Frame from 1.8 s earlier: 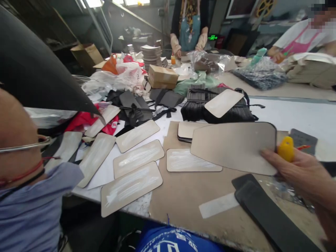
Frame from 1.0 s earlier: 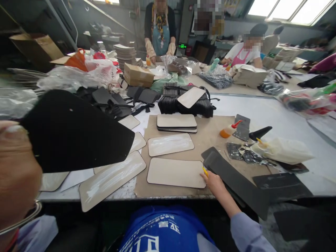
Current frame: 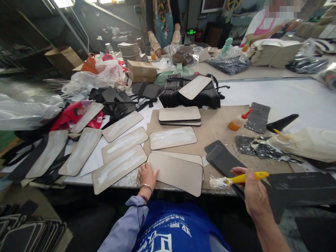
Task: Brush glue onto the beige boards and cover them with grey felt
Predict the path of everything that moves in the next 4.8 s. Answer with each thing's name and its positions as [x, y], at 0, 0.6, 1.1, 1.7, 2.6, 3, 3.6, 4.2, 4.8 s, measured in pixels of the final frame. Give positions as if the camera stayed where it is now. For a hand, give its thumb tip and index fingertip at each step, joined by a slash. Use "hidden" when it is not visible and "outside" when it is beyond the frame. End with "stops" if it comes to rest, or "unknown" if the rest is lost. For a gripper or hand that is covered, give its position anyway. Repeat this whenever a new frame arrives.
yellow-handled glue brush: [240, 178] [174, 167] [203, 163] [175, 181] [206, 167] [182, 178] [330, 203] [309, 190] [310, 197]
beige board with black back: [175, 173] [174, 167] [174, 171] [174, 172] [173, 171] [173, 170] [245, 166] [246, 172] [250, 172]
left hand: [156, 169]/[149, 164] [150, 170]/[147, 172] [149, 173]/[146, 176] [148, 175]/[148, 176] [147, 175]/[148, 176] [149, 168]/[150, 168] [212, 151]/[212, 153] [214, 156]/[216, 158] [218, 160]/[220, 161]
right hand: [249, 171]/[235, 171] [174, 164]/[175, 165] [200, 162]/[204, 163] [171, 178]/[174, 179] [203, 167]/[205, 166] [185, 176]/[181, 177] outside/[333, 205] [315, 187]/[304, 187] [309, 191]/[301, 193]

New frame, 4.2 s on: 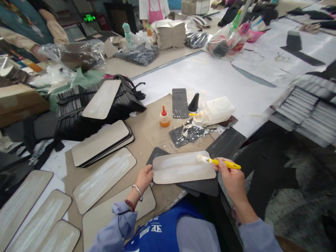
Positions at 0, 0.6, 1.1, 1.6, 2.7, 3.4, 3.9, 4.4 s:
yellow-handled glue brush: [218, 162] [220, 170] [202, 157] [201, 119] hidden [145, 206] outside [107, 240]
beige board with black back: [184, 168] [188, 163] stops
left hand: [153, 174]/[156, 173] [160, 171]/[162, 171] [159, 169]/[163, 172] [114, 202]/[111, 197] [102, 244]/[101, 233] outside/[101, 240] [90, 236]/[92, 229] [88, 239]/[86, 245]
right hand: [219, 160]/[217, 159] [216, 168]/[216, 167] [199, 156]/[199, 155] [201, 119]/[203, 118] unknown

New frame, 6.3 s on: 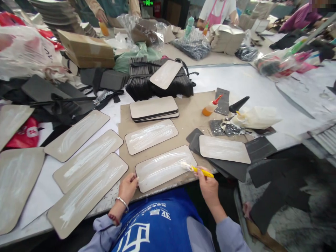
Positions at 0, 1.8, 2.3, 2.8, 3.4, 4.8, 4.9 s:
yellow-handled glue brush: [197, 170] [240, 119] stops
beige board with black back: [224, 149] [224, 149] [223, 151] [213, 143] [191, 116] stops
dark grey felt piece: [226, 167] [226, 167] [226, 167] [226, 167] [226, 167] [204, 168] [197, 170]
left hand: [138, 179]/[135, 182] [136, 172]/[136, 172] [137, 173]/[137, 173] [137, 173]/[138, 172] [139, 172]/[137, 173] [198, 156]/[194, 157] [194, 159]/[191, 158]
right hand: [197, 170]/[195, 169] [242, 120]/[239, 118] [223, 138]/[219, 138] [216, 131]/[216, 134] [199, 108]/[196, 109] [208, 174]/[202, 169] [218, 172]/[216, 165]

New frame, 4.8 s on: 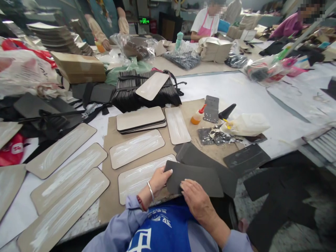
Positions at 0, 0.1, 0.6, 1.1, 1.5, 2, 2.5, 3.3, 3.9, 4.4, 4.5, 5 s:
dark grey felt piece: [193, 180] [186, 183] [178, 196] [155, 175] [158, 176] [158, 177] [161, 174] [162, 174] [159, 173] [162, 175] [160, 174] [159, 177]
left hand: [177, 170]/[175, 170] [173, 174]/[172, 172] [151, 190]/[157, 186] [120, 184]/[118, 191] [122, 183]/[120, 189] [123, 182]/[120, 189] [122, 183]/[120, 189] [134, 197]/[135, 182] [138, 185]/[136, 183] [145, 186]/[144, 172] stops
right hand: [187, 191]/[182, 184] [200, 187]/[199, 179] [200, 190]/[198, 192] [173, 166]/[176, 169] [173, 165]/[177, 169] [175, 164]/[178, 168] [176, 164]/[178, 167] [176, 165]/[178, 167] [176, 164]/[178, 166] [176, 164]/[178, 167] [175, 164]/[177, 166] [162, 164]/[165, 153]

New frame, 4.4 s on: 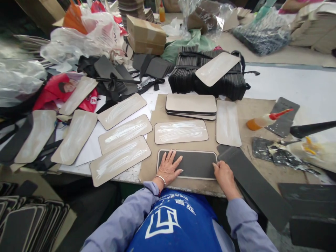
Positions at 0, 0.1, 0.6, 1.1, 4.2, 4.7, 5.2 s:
dark grey felt piece: [255, 185] [255, 185] [255, 185] [255, 185] [250, 180] [266, 190] [276, 175]
right hand: [214, 164]/[216, 167] [214, 163]/[216, 166] [203, 158]/[209, 148] [224, 159]/[227, 149] [241, 187]/[246, 186] [267, 191]/[261, 190] [249, 185]/[242, 182]

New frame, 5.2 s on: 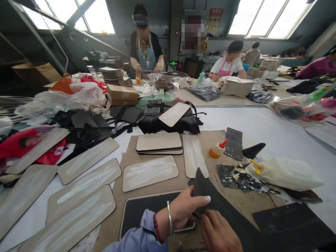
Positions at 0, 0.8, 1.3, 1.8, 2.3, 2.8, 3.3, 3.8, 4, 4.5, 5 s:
dark grey felt piece: [223, 206] [146, 207] [150, 170] stops
left hand: [208, 195]/[210, 194] [111, 201]/[115, 198] [123, 179]/[121, 186] [125, 178]/[124, 184] [125, 179]/[125, 184] [125, 179]/[124, 184] [125, 179]/[125, 184] [124, 181]/[121, 184] [125, 176]/[125, 175] [149, 173]/[147, 163] [149, 174]/[148, 163]
right hand: [205, 226]/[201, 224] [176, 202]/[179, 208] [171, 160]/[176, 165] [172, 162]/[176, 165] [170, 160]/[176, 165] [172, 162]/[175, 165] [172, 163]/[176, 165] [172, 163]/[176, 165] [172, 163]/[175, 164] [174, 162]/[177, 162] [157, 171]/[155, 160]

